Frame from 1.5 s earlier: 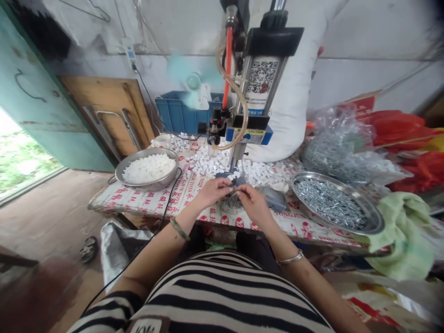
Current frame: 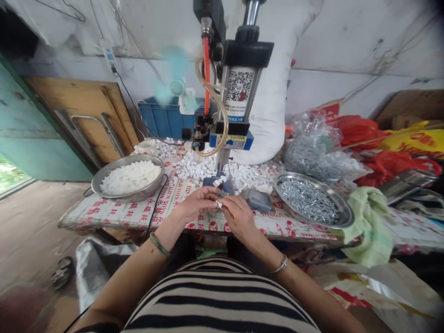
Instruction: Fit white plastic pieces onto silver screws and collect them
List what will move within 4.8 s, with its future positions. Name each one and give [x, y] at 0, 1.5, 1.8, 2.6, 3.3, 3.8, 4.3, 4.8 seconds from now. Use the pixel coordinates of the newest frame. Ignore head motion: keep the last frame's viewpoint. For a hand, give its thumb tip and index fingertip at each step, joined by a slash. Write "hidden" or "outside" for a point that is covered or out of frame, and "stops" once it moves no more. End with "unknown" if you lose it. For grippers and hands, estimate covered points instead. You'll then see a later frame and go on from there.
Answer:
small white plastic piece: [219, 204] [219, 177] [221, 178] [224, 187] [217, 181] hidden hidden hidden
left hand: [219, 205]/[219, 193] [218, 181]/[221, 176] [220, 181]/[220, 177] [224, 187]/[225, 186] [216, 185]/[216, 183] [210, 190]/[211, 192] [211, 194]/[216, 192] [226, 199]/[222, 187]
right hand: [225, 206]/[216, 200] [224, 182]/[219, 177] [246, 197]/[246, 187] [238, 203]/[236, 189] [219, 186]/[219, 172] [296, 199]/[299, 201] [302, 198]/[297, 195] [241, 192]/[238, 183]

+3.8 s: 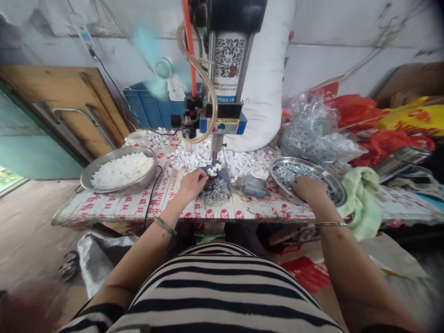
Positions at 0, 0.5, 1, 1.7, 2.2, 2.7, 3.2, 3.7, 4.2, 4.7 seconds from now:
silver screw: hidden hidden [229, 181] [225, 183] [228, 183] [236, 191] [236, 191] [229, 185] [214, 181] hidden
small white plastic piece: hidden hidden hidden hidden hidden hidden hidden [201, 179] [212, 183] [215, 194]
left hand: [206, 178]/[207, 181] [207, 182]/[212, 180] [221, 187]/[218, 175] [222, 188]/[220, 175] [220, 179]/[221, 174] unknown
right hand: [293, 182]/[295, 184] [299, 182]/[294, 179] [236, 179]/[233, 170] [228, 185]/[227, 174] [231, 186]/[229, 185] [247, 193]/[244, 195] [246, 193]/[244, 195] [233, 186]/[231, 187] [219, 183]/[214, 182] [219, 193]/[212, 187]

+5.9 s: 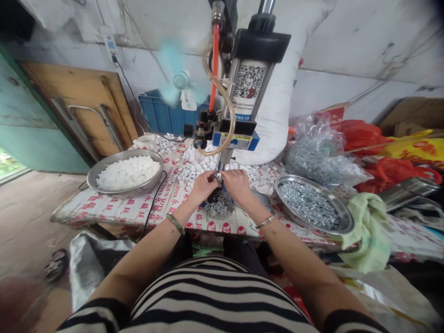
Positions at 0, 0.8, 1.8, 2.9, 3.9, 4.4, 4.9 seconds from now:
left hand: [218, 182]/[220, 174] [221, 180]/[221, 176] [219, 176]/[217, 181] [212, 191]/[210, 194] [227, 198]/[225, 200] [226, 198]/[227, 203] [194, 187]/[195, 186]
right hand: [223, 177]/[220, 174] [249, 211]/[253, 200] [220, 190]/[223, 176] [303, 203]/[299, 202] [230, 193]/[227, 191] [230, 196]/[227, 194] [230, 201]/[226, 199]

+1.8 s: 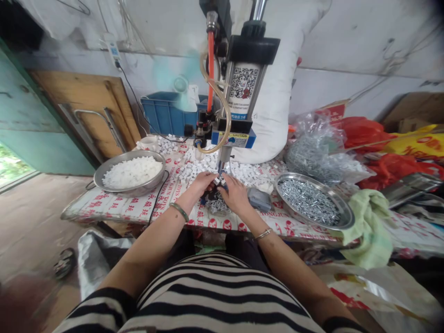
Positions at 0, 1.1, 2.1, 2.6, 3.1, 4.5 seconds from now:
left hand: [219, 174]/[217, 178] [213, 188]/[211, 191] [226, 194]/[224, 196] [226, 195]/[227, 199] [195, 185]/[197, 184] [221, 204]/[221, 195]
right hand: [220, 188]/[223, 174] [303, 199]/[299, 199] [229, 189]/[227, 187] [230, 193]/[227, 191] [230, 197]/[226, 196] [225, 208]/[217, 201]

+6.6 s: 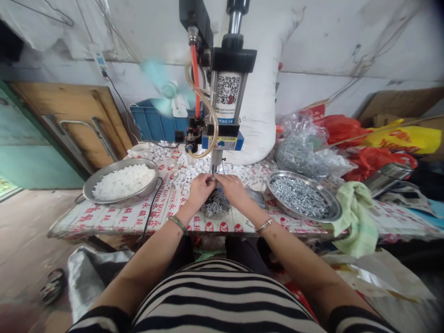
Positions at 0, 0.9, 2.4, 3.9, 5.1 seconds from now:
small white plastic piece: [213, 178] [218, 181] [212, 187] hidden hidden
left hand: [213, 182]/[215, 178] [218, 185]/[217, 181] [208, 189]/[209, 188] [209, 190]/[208, 193] [210, 192]/[209, 194]
right hand: [221, 183]/[215, 176] [238, 207]/[236, 194] [215, 192]/[215, 187] [227, 171]/[223, 173] [286, 192]/[283, 191]

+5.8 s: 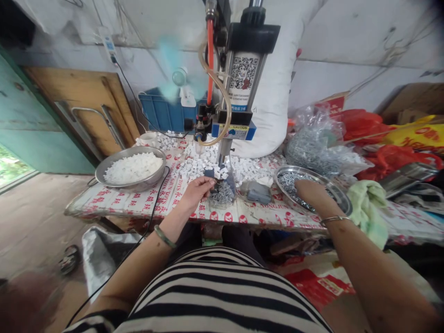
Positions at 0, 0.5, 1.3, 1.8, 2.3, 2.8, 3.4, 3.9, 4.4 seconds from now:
silver screw: hidden [225, 182] [223, 189] [214, 181] hidden hidden hidden hidden hidden
small white plastic piece: hidden hidden hidden [209, 181] [214, 186] [222, 194] [219, 170] [220, 168] [223, 169]
left hand: [216, 183]/[214, 184] [225, 186]/[223, 190] [186, 176]/[187, 176] [209, 182]/[209, 179] [218, 189]/[218, 187] [221, 194]/[218, 195] [219, 176]/[216, 167] [221, 173]/[221, 169] [221, 172]/[222, 169]
right hand: [305, 188]/[298, 188] [228, 182]/[224, 180] [227, 191]/[225, 189] [219, 183]/[215, 181] [222, 189]/[215, 181] [224, 198]/[218, 190] [226, 168]/[222, 167] [225, 171]/[220, 168] [245, 182]/[242, 174]

